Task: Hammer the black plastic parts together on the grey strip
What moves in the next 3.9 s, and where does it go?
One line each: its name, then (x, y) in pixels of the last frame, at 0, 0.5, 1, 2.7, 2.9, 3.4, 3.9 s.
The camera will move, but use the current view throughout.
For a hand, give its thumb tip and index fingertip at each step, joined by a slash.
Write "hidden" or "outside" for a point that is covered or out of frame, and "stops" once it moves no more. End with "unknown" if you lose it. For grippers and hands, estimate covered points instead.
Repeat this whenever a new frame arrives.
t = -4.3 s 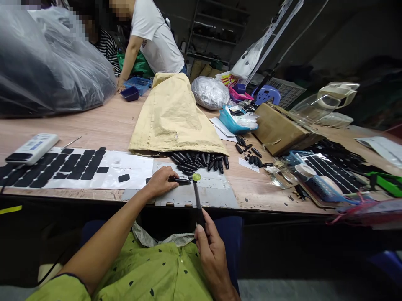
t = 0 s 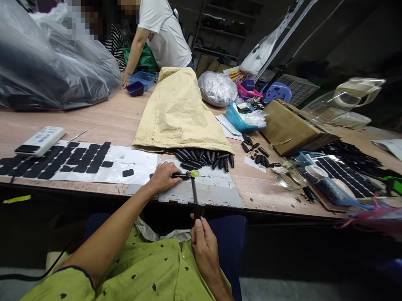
small hammer with yellow tip and black handle: (196, 201) (209, 210) (209, 210) (193, 201) (207, 206) (210, 210) (211, 208)
black plastic pen-shaped part: (181, 176) (182, 187) hidden hidden hidden hidden hidden
black plastic pen-shaped part: (188, 166) (188, 166) (188, 166) (184, 175) (186, 176) (184, 204) hidden
left hand: (180, 178)/(182, 176) (182, 191)/(183, 187) (185, 194)/(187, 188) (184, 178)/(185, 176) (183, 178)/(184, 175) (179, 207)/(182, 203) (181, 171)/(186, 167)
right hand: (196, 220)/(190, 216) (209, 217)/(198, 216) (210, 218)/(199, 217) (196, 219)/(191, 216) (207, 217)/(197, 216) stops

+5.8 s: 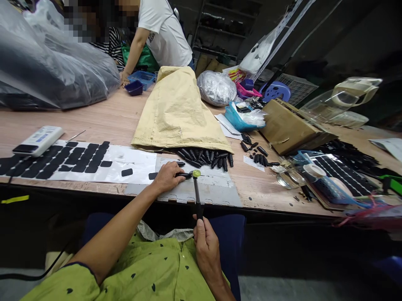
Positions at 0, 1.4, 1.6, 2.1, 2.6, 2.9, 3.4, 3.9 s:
small hammer with yellow tip and black handle: (198, 201) (208, 208) (208, 207) (208, 203) (201, 202) (197, 201) (211, 209) (211, 209)
black plastic pen-shaped part: (178, 164) (178, 164) (176, 164) (186, 176) (188, 176) (186, 176) (186, 178) (176, 215)
left hand: (184, 177)/(185, 175) (183, 204)/(183, 198) (177, 165)/(178, 160) (187, 179)/(187, 176) (187, 179)/(187, 176) (186, 179)/(187, 176) (186, 181)/(187, 177) (173, 221)/(178, 215)
right hand: (198, 221)/(193, 215) (207, 215)/(197, 216) stops

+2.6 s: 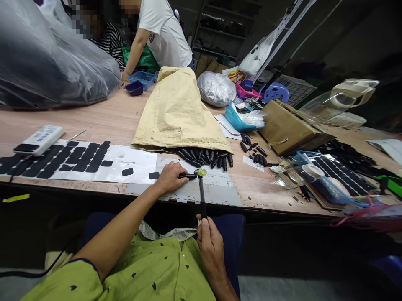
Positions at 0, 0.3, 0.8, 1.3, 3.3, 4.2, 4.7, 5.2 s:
small hammer with yellow tip and black handle: (201, 202) (197, 201) (211, 209) (211, 208) hidden (206, 205) stops
black plastic pen-shaped part: (188, 176) (186, 176) (186, 178) (176, 215) hidden hidden hidden hidden
black plastic pen-shaped part: hidden hidden hidden hidden (184, 176) (185, 176) (185, 187) hidden
left hand: (187, 179)/(187, 176) (186, 178)/(187, 176) (186, 181)/(187, 177) (174, 221)/(178, 215) (183, 178)/(185, 175) (181, 179)/(183, 175) (181, 190)/(184, 186) (178, 201)/(180, 194)

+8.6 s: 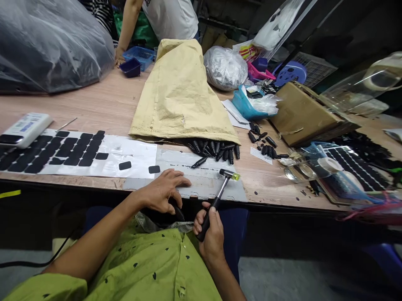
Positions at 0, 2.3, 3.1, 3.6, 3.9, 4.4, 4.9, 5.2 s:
black plastic pen-shaped part: (199, 162) (184, 171) (181, 203) hidden hidden hidden hidden hidden
large yellow sack: (180, 96) (180, 96) (180, 96) (180, 96) (180, 95) (182, 91) (185, 88) (183, 91)
left hand: (174, 213)/(180, 209) (185, 174)/(186, 170) (184, 205)/(185, 200) (183, 179)/(184, 176) (170, 136)/(172, 132) (167, 120)/(161, 119) (175, 127)/(173, 123) (177, 139)/(179, 135)

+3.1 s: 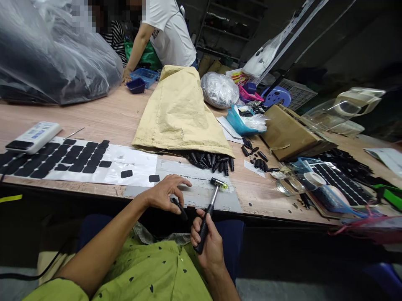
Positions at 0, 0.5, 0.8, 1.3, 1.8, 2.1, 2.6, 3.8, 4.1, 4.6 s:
black plastic pen-shaped part: hidden hidden hidden hidden hidden hidden (163, 165) (187, 185) (208, 200) (214, 195)
large yellow sack: (180, 113) (180, 113) (181, 111) (183, 107) (186, 106) (184, 108) stops
left hand: (182, 214)/(184, 209) (182, 188)/(183, 185) (170, 147)/(172, 143) (168, 132)/(162, 131) (175, 139)/(174, 135) (177, 150)/(178, 146) (163, 154)/(165, 150) (193, 180)/(190, 187) (213, 199)/(207, 202) (171, 142)/(172, 143)
right hand: (206, 213)/(198, 212) (206, 213)/(198, 212) (206, 213)/(198, 212) (206, 213)/(198, 213) (205, 213)/(197, 213) (204, 213)/(197, 214) (205, 213)/(198, 214) (209, 211)/(207, 229) (216, 202)/(218, 192) (221, 193)/(222, 191)

